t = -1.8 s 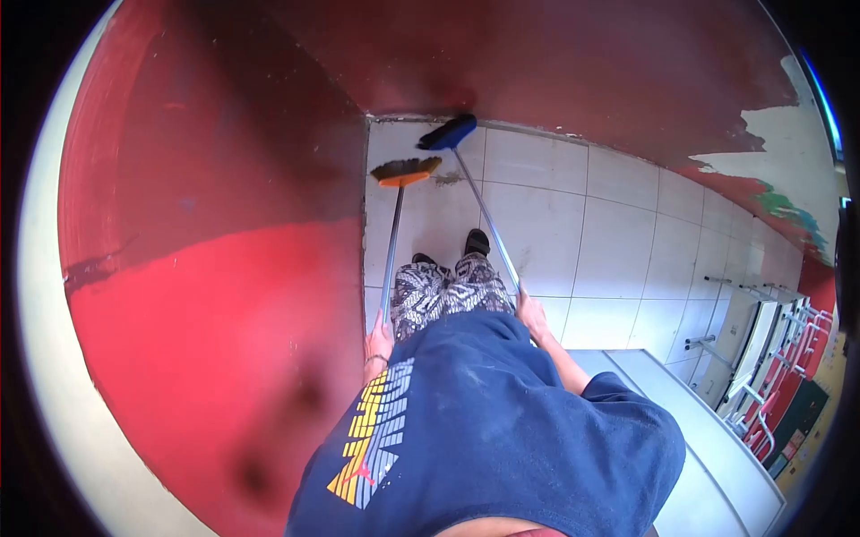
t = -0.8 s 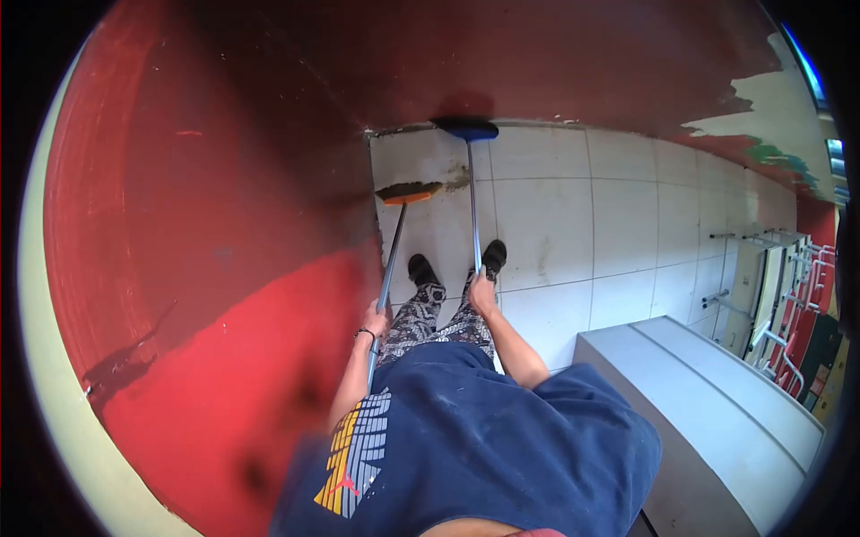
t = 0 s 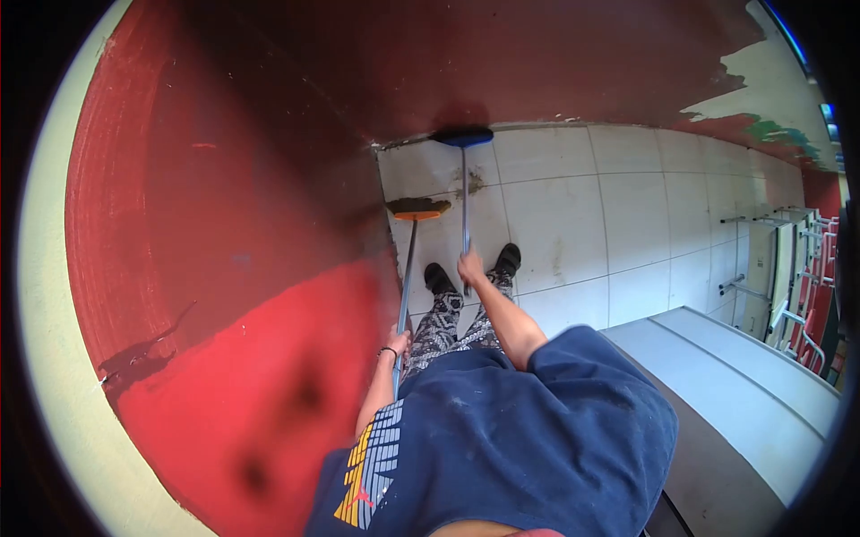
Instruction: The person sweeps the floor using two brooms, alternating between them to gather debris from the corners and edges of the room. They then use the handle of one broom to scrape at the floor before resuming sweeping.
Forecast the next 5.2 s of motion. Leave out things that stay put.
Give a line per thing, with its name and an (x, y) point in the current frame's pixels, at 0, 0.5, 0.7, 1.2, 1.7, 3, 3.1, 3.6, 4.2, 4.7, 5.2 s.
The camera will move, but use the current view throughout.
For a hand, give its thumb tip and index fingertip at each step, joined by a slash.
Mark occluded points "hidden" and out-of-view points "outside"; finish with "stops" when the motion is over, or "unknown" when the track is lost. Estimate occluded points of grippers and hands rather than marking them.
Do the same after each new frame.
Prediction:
orange broom: (407, 275) (406, 284) (407, 282) (409, 288) (402, 292) (470, 288) (467, 293) (434, 217) (445, 282) (432, 322) (417, 332)
blue broom: (465, 201) (494, 255) (504, 252) (495, 188) (490, 231) (514, 193) (516, 197) (529, 237) (493, 180) (450, 197) (405, 229)
left hand: (408, 330)/(405, 324) (402, 352)/(400, 348) (402, 351)/(399, 348) (401, 345)/(398, 341) (398, 348)/(395, 349) (471, 361)/(461, 343) (474, 370)/(461, 352) (441, 264)/(430, 248) (460, 365)/(447, 352) (448, 393)/(434, 381) (440, 398)/(426, 387)
right hand: (462, 254)/(467, 244) (514, 316)/(514, 305) (523, 324)/(529, 309) (474, 224)/(477, 228) (518, 299)/(518, 287) (516, 237)/(515, 239) (518, 248)/(518, 252) (573, 309)/(572, 297) (477, 220)/(477, 228) (429, 249)/(432, 252) (424, 275)/(426, 268)

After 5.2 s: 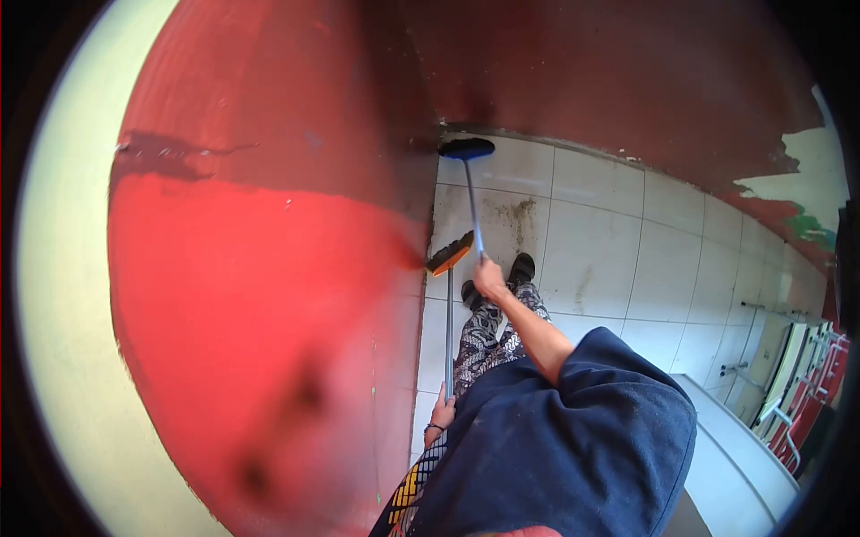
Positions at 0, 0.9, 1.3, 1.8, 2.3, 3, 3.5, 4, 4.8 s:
orange broom: (449, 322) (460, 334) (465, 336) (465, 335) (470, 340) (486, 352) (515, 366) (547, 355) (566, 343)
blue broom: (474, 212) (451, 201) (489, 202) (509, 158) (519, 177) (510, 208) (530, 279) (518, 177) (545, 243)
left hand: (452, 397)/(441, 381) (459, 410)/(447, 395) (474, 405)/(461, 391) (488, 395)/(475, 386) (489, 397)/(476, 388) (523, 399)/(505, 390) (557, 391)/(539, 389) (593, 378)/(574, 380) (612, 361)/(594, 362)
right hand: (480, 264)/(482, 258) (441, 254)/(445, 255) (518, 257)/(517, 250) (573, 185)/(561, 179) (575, 202)/(565, 190) (543, 244)/(541, 233) (584, 297)/(581, 283) (565, 197)/(560, 188) (599, 243)/(591, 233)

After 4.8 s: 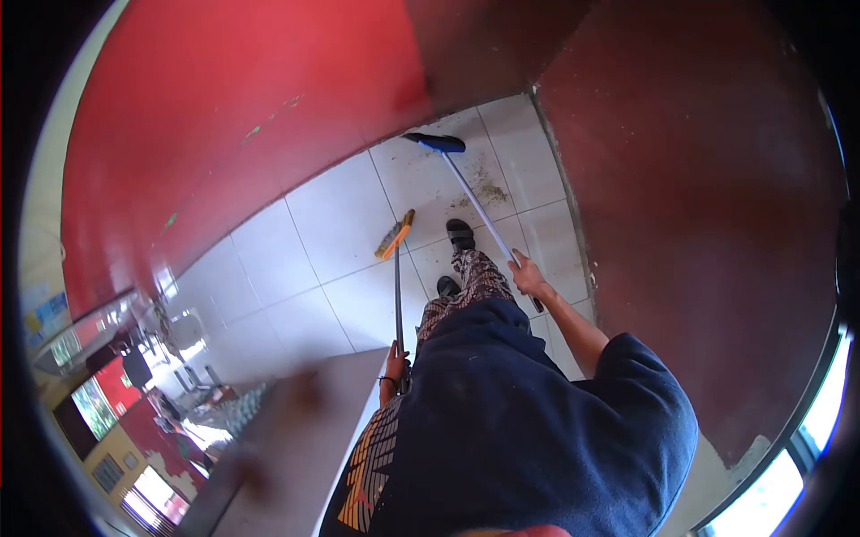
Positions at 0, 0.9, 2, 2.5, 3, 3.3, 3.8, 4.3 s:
orange broom: (398, 295) (401, 347) (396, 344) (400, 329) (405, 347) (407, 355) (429, 375) (442, 370)
blue broom: (480, 208) (457, 233) (381, 254) (432, 205) (324, 244) (338, 242) (466, 241) (433, 270)
left hand: (409, 352)/(397, 335) (439, 370)/(430, 369) (433, 360)/(429, 358) (441, 351)/(433, 348) (448, 355)/(440, 358) (447, 361)/(442, 364) (466, 381)/(458, 384) (478, 370)/(471, 375)
right hand: (511, 261)/(515, 250) (453, 233)/(455, 231) (415, 228)/(417, 239) (411, 178)/(418, 178) (309, 228)/(311, 224) (346, 222)/(351, 222) (489, 236)/(492, 238) (424, 257)/(426, 256)

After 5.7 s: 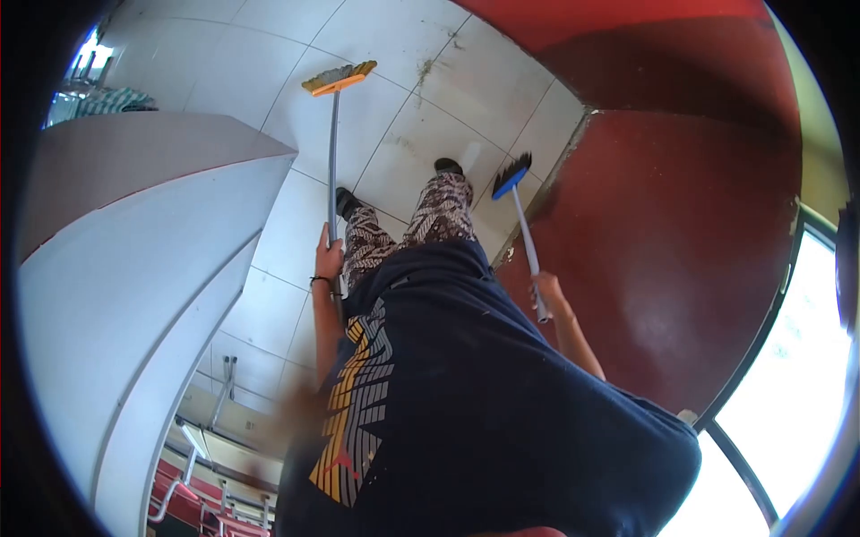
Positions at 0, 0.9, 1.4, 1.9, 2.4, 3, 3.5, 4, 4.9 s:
orange broom: (332, 172) (305, 178) (318, 180) (334, 151) (326, 109) (253, 112) (247, 109) (300, 60) outside
blue broom: (525, 235) (425, 141) (370, 53) (516, 141) (567, 191) (406, 49) outside (498, 16) outside
left hand: (343, 243)/(329, 225) (316, 256)/(304, 234) (342, 253)/(324, 239) (346, 222)/(330, 211) (344, 184)/(332, 175) (281, 162)/(277, 160) (278, 147)/(273, 151) (331, 94)/(331, 100) (259, 19)/(256, 26)
right hand: (536, 278)/(535, 283) (440, 141)/(443, 146) (388, 51)/(390, 57) (557, 203)/(552, 206) (571, 201)/(573, 207) (417, 35)/(422, 34) outside (577, 61)/(573, 62) outside

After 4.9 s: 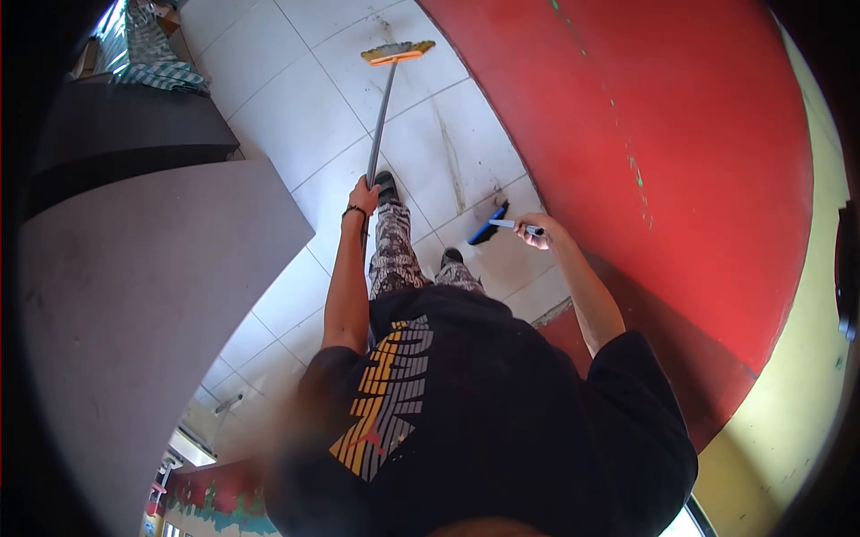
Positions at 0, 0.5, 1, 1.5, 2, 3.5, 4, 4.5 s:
orange broom: (379, 128) (338, 75) (554, 255) (548, 227) (452, 70) (411, 48) outside (518, 211)
blue broom: (508, 224) (505, 146) (580, 354) (572, 372) (582, 364) (536, 254) (518, 203) (525, 367)
left hand: (377, 185)/(369, 179) (328, 122)/(321, 118) (504, 308)/(514, 287) (518, 219)/(524, 217) (416, 46)/(422, 49) (365, 13)/(383, 19) outside (491, 187)/(500, 182)
right hand: (514, 226)/(520, 226) (538, 191)/(536, 196) (571, 399)/(568, 397) (557, 396)/(553, 398) (572, 392)/(569, 395) (503, 253)/(503, 254) (489, 245)/(483, 249) (488, 401)/(486, 388)

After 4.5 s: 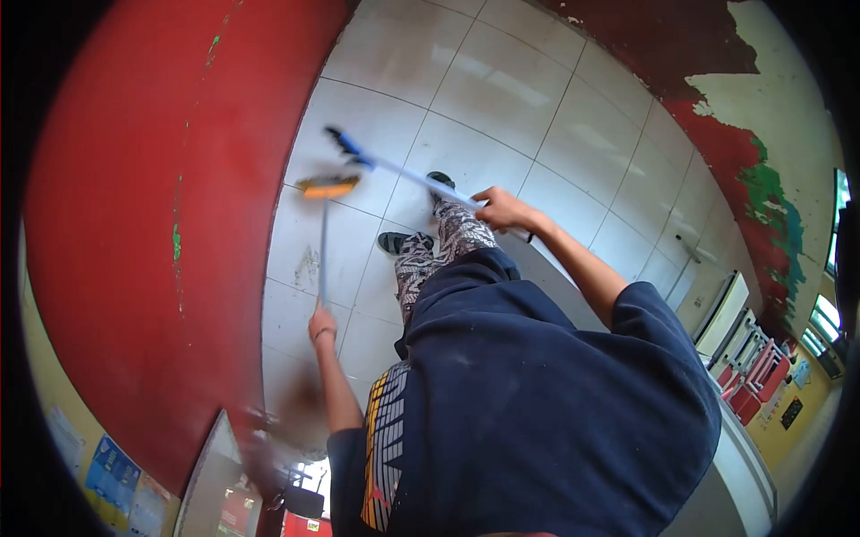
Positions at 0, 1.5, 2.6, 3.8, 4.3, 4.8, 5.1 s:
orange broom: (322, 258) (311, 332) (359, 203) (511, 39) (539, 113) (515, 36) (484, 0)
blue broom: (423, 181) (393, 275) (584, 41) (559, 106) (471, 218) (495, 145) (556, 75)
left hand: (325, 309)/(319, 294) (321, 375)/(319, 366) (357, 264)/(353, 261) (487, 50)/(483, 48) (525, 120)/(526, 110) (495, 41)/(509, 33) (470, 8)/(479, 0)
right hand: (479, 213)/(472, 205) (411, 299)/(411, 299) (574, 61)/(574, 63) (535, 147)/(545, 147) (438, 281)/(442, 283) (440, 188)/(447, 191) (517, 98)/(526, 98)

